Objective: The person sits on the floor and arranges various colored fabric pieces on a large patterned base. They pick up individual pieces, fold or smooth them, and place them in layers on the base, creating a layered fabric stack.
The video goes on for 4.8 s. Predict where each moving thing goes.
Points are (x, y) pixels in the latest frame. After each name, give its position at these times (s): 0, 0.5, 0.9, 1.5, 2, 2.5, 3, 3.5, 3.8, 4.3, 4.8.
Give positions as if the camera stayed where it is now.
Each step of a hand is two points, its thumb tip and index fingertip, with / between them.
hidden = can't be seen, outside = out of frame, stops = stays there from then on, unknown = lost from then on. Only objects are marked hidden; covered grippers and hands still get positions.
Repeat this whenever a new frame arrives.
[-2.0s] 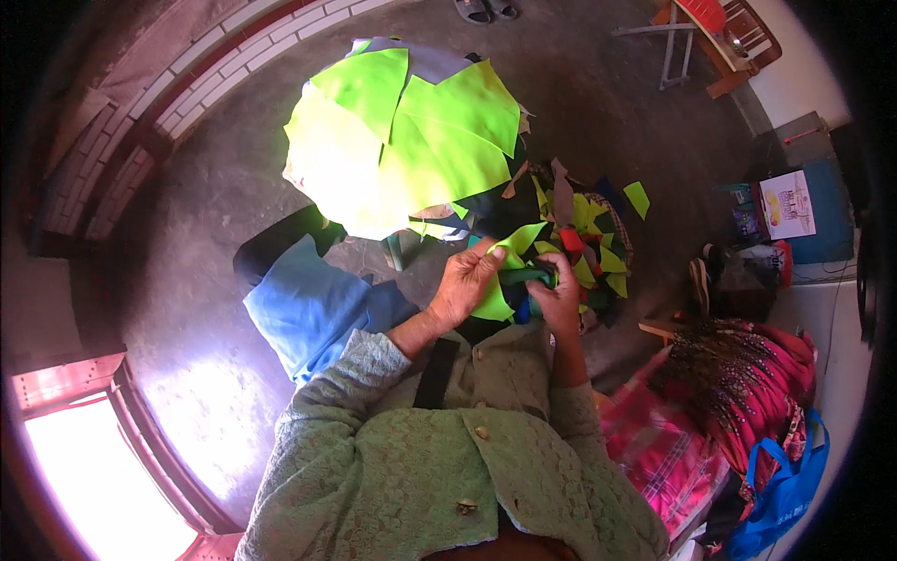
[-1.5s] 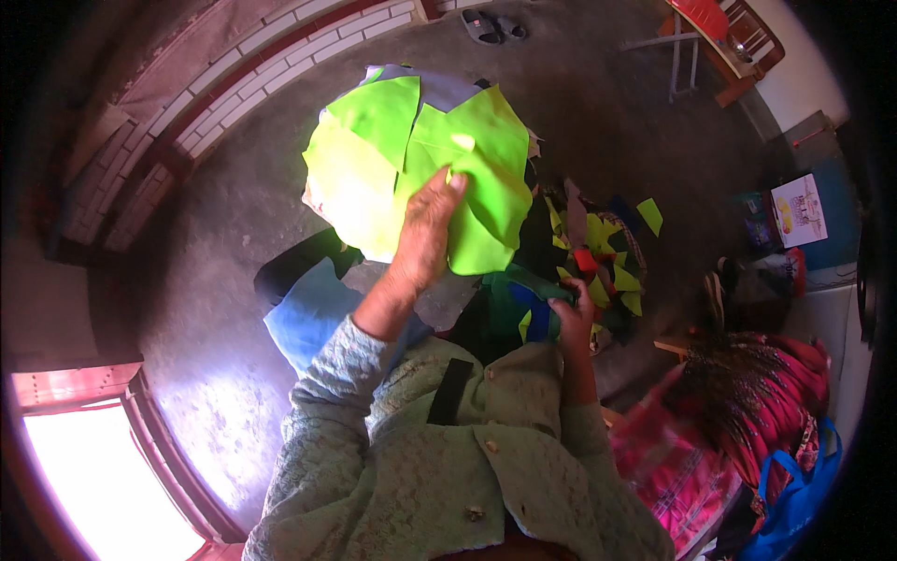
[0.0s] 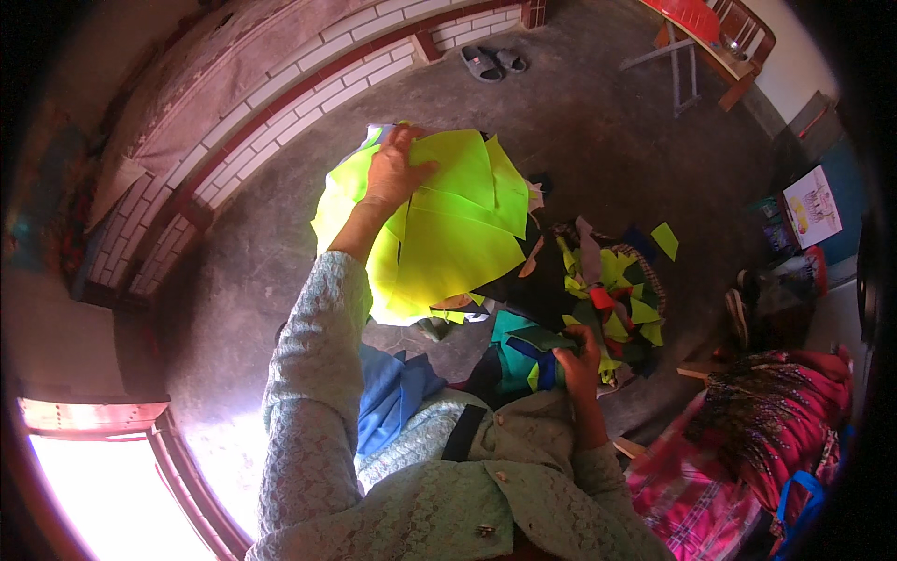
dark teal fabric piece: (513, 351) (511, 344) (518, 354) (525, 344) (523, 339) (527, 345) (534, 344) (496, 244) (425, 133) (402, 151) (411, 151)
royal blue fabric piece: (537, 360) (535, 355) (545, 341) (566, 329) (570, 330) (598, 329) (618, 328) (564, 334) (559, 335) stops
bunch of mixed fabric scraps: (544, 353) (545, 352) (556, 352) (566, 354) (567, 355) (584, 356) (600, 350) (559, 354) stops
left hand: (430, 166)/(419, 131) (391, 171)/(379, 145) (509, 325)/(511, 306) (495, 333)/(489, 319) (513, 347)/(518, 335) (494, 330)/(502, 314) (516, 365)/(530, 348) (486, 226)/(498, 207) (386, 127)/(378, 113) (363, 137)/(351, 121) (424, 154)/(404, 138)
right hand: (557, 351)/(567, 332) (558, 348)/(569, 328) (564, 337)/(571, 324) (590, 330)/(579, 328) (593, 329)/(585, 325) (619, 333)/(612, 322) (632, 337)/(625, 329) (585, 339)/(582, 333) (581, 339)/(582, 334) stops

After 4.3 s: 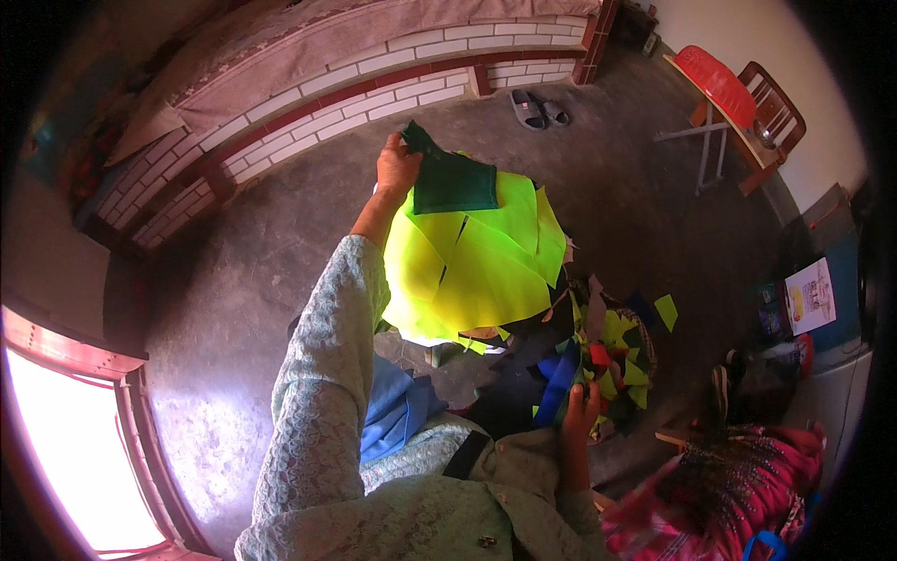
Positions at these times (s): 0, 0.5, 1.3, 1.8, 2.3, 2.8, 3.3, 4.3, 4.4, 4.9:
left hand: (419, 154)/(410, 136) (475, 186)/(458, 166) (484, 199)/(464, 171) (485, 198)/(466, 171) unknown

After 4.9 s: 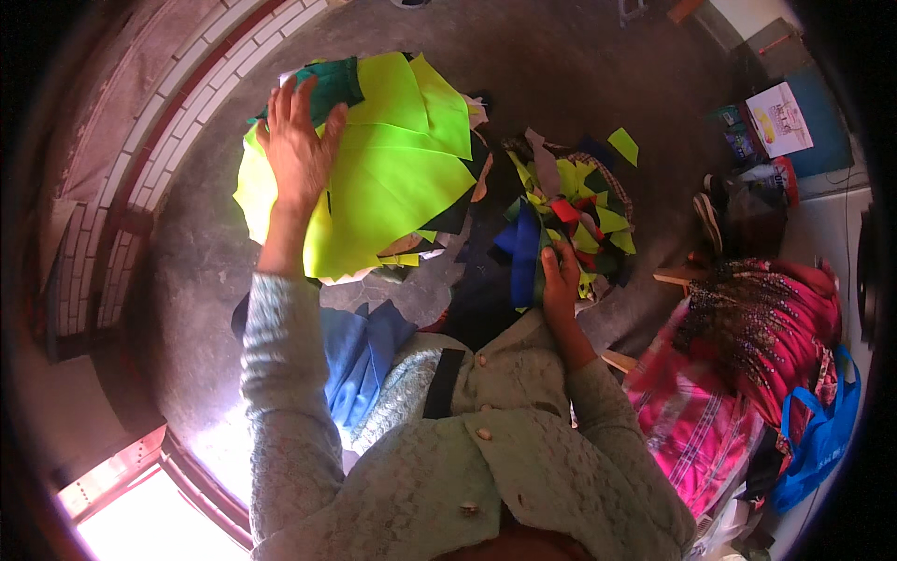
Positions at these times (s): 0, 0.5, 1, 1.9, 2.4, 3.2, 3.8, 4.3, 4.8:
dark teal fabric piece: (325, 86) (312, 98) stops
royal blue fabric piece: (521, 250) (515, 253) (497, 260) (421, 271) (286, 184) (301, 156) stops
bunch of mixed fabric scraps: (531, 271) (532, 270) (527, 259) stops
left hand: (342, 109)/(314, 78) (503, 280)/(499, 263) (490, 283)/(480, 288) (368, 283)/(384, 253) (238, 217)/(241, 187) (296, 188)/(277, 176) (290, 201)/(257, 193) (284, 198)/(269, 180) (274, 182)/(254, 157)

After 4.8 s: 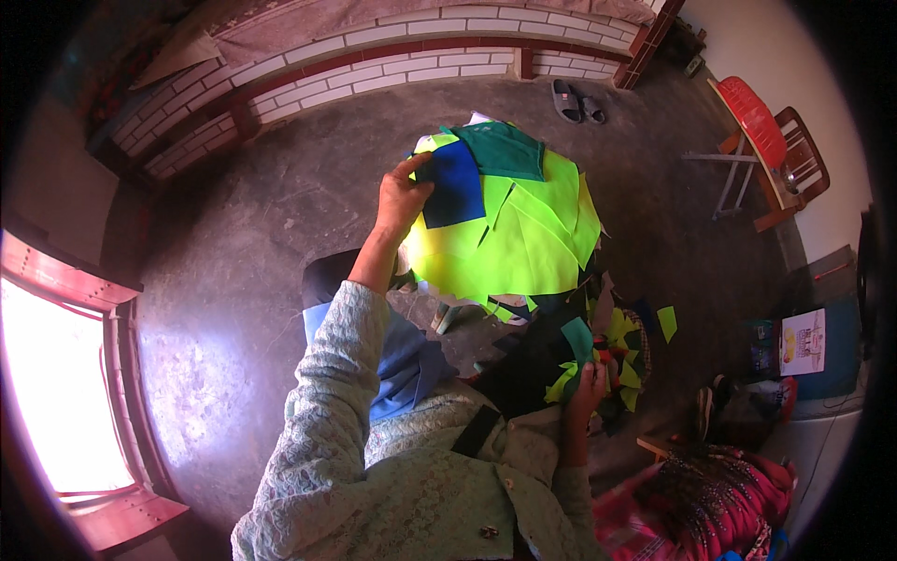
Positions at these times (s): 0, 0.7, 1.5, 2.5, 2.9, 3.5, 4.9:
royal blue fabric piece: (450, 184) (442, 177) (442, 183) (411, 162) (458, 149) (439, 177) (439, 177)
black fabric piece: (531, 367) (531, 368) (529, 367) (531, 366) (528, 370) (546, 360) (549, 345)
left hand: (430, 186)/(429, 156) (425, 176)/(418, 140) (438, 149)/(430, 134) (472, 167)/(459, 141) (478, 165)/(457, 132) (544, 369)/(535, 355) (514, 336)/(514, 341)

